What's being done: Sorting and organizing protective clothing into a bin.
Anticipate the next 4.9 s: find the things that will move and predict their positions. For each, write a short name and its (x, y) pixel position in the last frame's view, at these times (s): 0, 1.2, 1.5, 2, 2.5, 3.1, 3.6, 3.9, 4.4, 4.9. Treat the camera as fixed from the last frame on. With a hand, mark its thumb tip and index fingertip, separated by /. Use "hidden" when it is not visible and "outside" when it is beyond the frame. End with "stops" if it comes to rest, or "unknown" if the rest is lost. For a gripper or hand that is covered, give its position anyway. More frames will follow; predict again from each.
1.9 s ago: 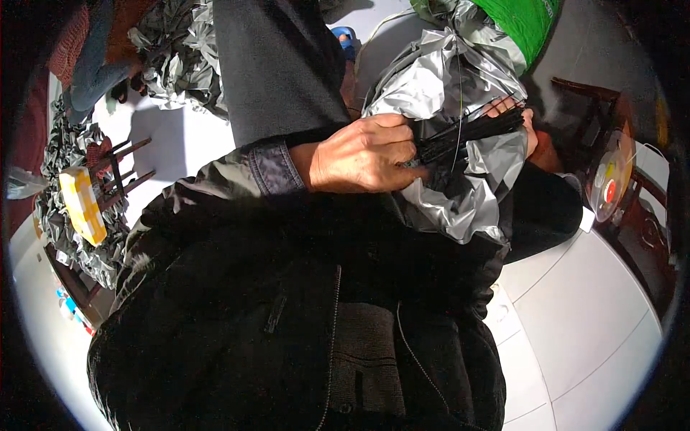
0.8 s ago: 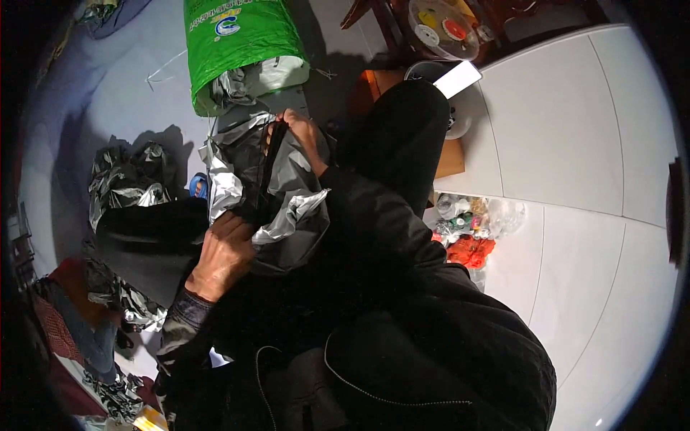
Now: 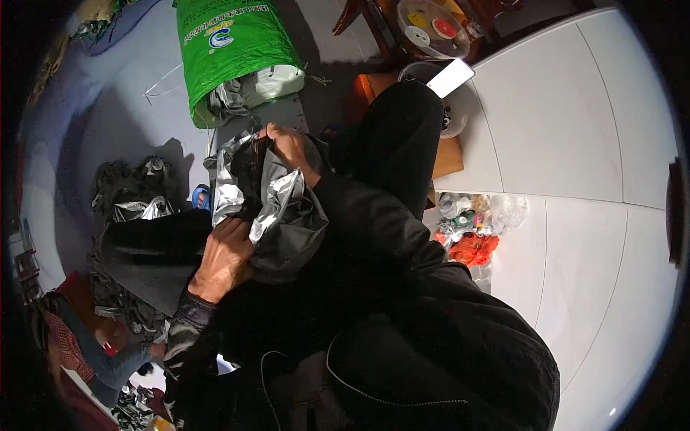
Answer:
gray and silver folding umbrella: (265, 196) (266, 194) (267, 196) (265, 196) (267, 195) (269, 197) (216, 167) (220, 169) (228, 170) (219, 169)
left hand: (247, 260)/(254, 240) (263, 245)/(262, 238) (263, 249)/(260, 243) (264, 250)/(263, 241) (267, 248)/(267, 231) (277, 249)/(278, 223) (230, 181)/(222, 179) (233, 180)/(226, 172) (246, 185)/(240, 178) (229, 180)/(227, 173)
right hand: (266, 128)/(264, 136) (251, 132)/(249, 143) (247, 135)/(246, 146) (248, 139)/(249, 149) (254, 139)/(254, 144) (247, 143)/(253, 146) (232, 177)/(227, 169) (236, 177)/(239, 167) (266, 158)/(267, 151) (242, 177)/(234, 170)

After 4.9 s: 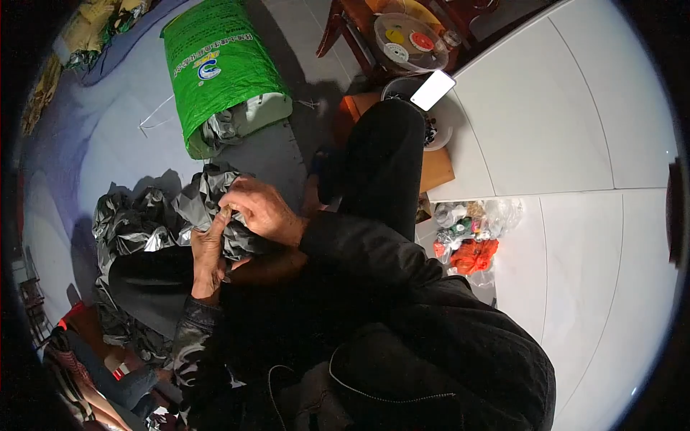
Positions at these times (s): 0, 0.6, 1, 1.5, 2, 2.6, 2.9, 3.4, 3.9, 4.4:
left hand: (224, 212)/(222, 206) (207, 207)/(217, 209) (207, 206)/(210, 210) (214, 203)/(209, 212) (216, 206)/(220, 206) (220, 206)/(221, 211) (221, 207)/(222, 213) (216, 208)/(220, 211) stops
right hand: (236, 209)/(227, 203) (232, 215)/(232, 210) (233, 217)/(234, 208) (234, 221)/(232, 210) (236, 220)/(233, 207) (236, 219)/(234, 211) (236, 218)/(234, 211) (238, 225)/(228, 211) (231, 216)/(235, 209) (234, 220)/(235, 209)

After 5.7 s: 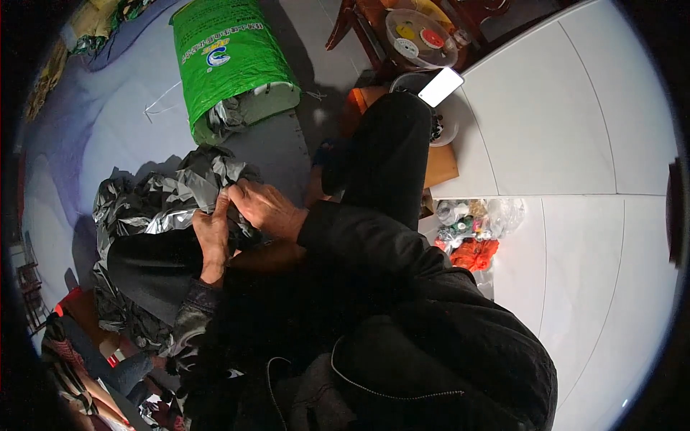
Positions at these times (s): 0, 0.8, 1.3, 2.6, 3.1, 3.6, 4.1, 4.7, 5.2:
right hand: (239, 209)/(234, 196) (238, 200)/(239, 193) (240, 201)/(240, 195) (237, 208)/(239, 196) (242, 206)/(237, 198) (246, 209)/(240, 201) (242, 206)/(252, 206) (243, 209)/(245, 215) (239, 204)/(250, 202)

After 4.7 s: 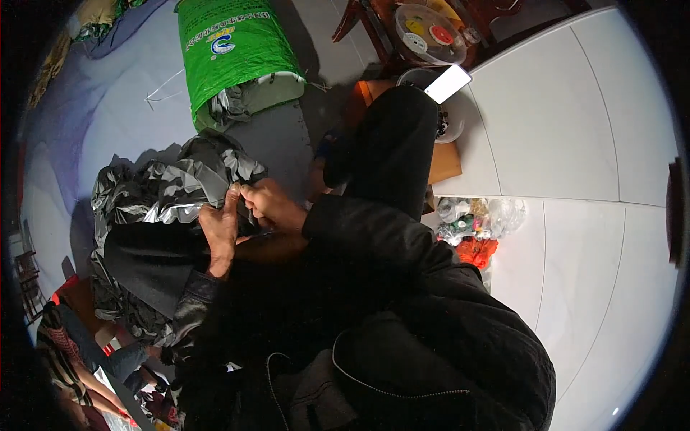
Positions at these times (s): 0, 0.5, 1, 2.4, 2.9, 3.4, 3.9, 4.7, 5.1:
gray and silver folding umbrella: (216, 177) (225, 174) (230, 175) (210, 173) (214, 175) (207, 177) (214, 177) stops
left hand: (235, 186)/(234, 196) (230, 181)/(231, 184) (232, 184)/(235, 189) (228, 183)/(224, 184) (225, 184)/(223, 182) (228, 187)/(224, 184) (232, 179)/(232, 182) (245, 183)/(241, 191) (244, 178)/(240, 186)
right hand: (245, 199)/(247, 204) (241, 193)/(252, 191) (245, 192)/(259, 190) (242, 203)/(250, 200) (247, 204)/(256, 197) (241, 207)/(246, 201) (253, 195)/(258, 192) (256, 198)/(268, 196) (257, 191)/(264, 187)

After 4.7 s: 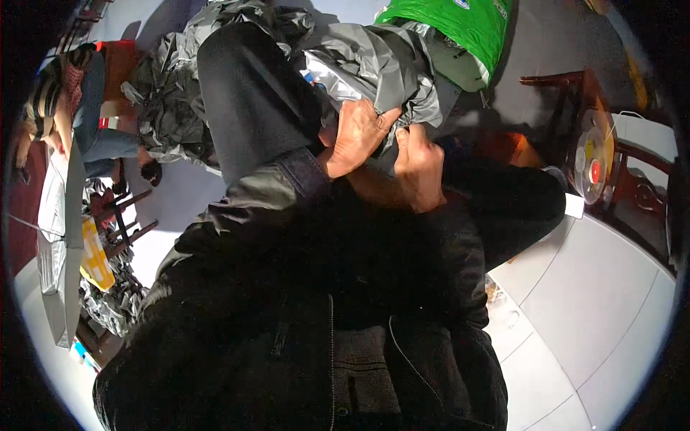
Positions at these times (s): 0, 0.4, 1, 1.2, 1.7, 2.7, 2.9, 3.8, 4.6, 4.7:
gray and silver folding umbrella: (383, 84) (381, 78) (388, 89) (390, 90) (398, 106) (402, 117) (401, 116) (391, 104) (386, 95) (387, 94)
left hand: (397, 110)/(383, 110) (401, 106)/(386, 106) (410, 108)/(396, 118) (411, 112)/(396, 121) (417, 123)/(413, 117) (416, 149)/(420, 133) (412, 154)/(419, 136) (397, 148)/(401, 122) (390, 132)/(395, 116) (390, 131)/(395, 115)
right hand: (397, 131)/(405, 138) (404, 127)/(410, 129) (419, 130)/(425, 133) (420, 129)/(424, 134) (441, 120)/(447, 116) (448, 114)/(450, 124) (449, 113)/(451, 121) (415, 147)/(419, 139) (402, 134)/(407, 123) (401, 133)/(407, 123)

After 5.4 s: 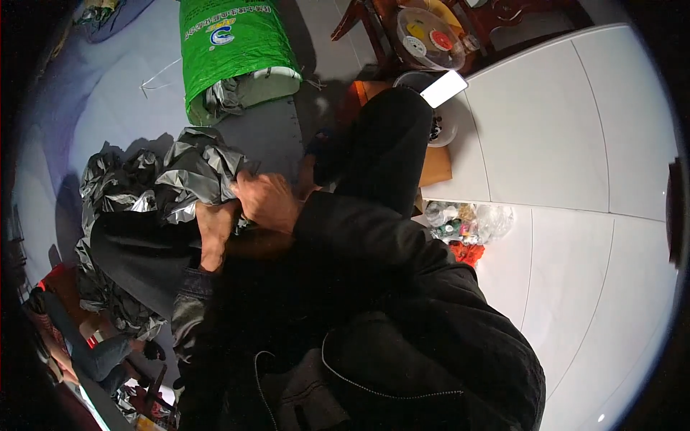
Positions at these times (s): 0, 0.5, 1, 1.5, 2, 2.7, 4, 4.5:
left hand: (237, 194)/(233, 184) (243, 203)/(240, 192) stops
right hand: (237, 192)/(246, 190) (250, 205)/(248, 200) (256, 204)/(255, 197) (251, 203)/(255, 199) (248, 206)/(254, 203) (254, 207)/(252, 204) (250, 203)/(254, 196) (249, 201)/(254, 198)

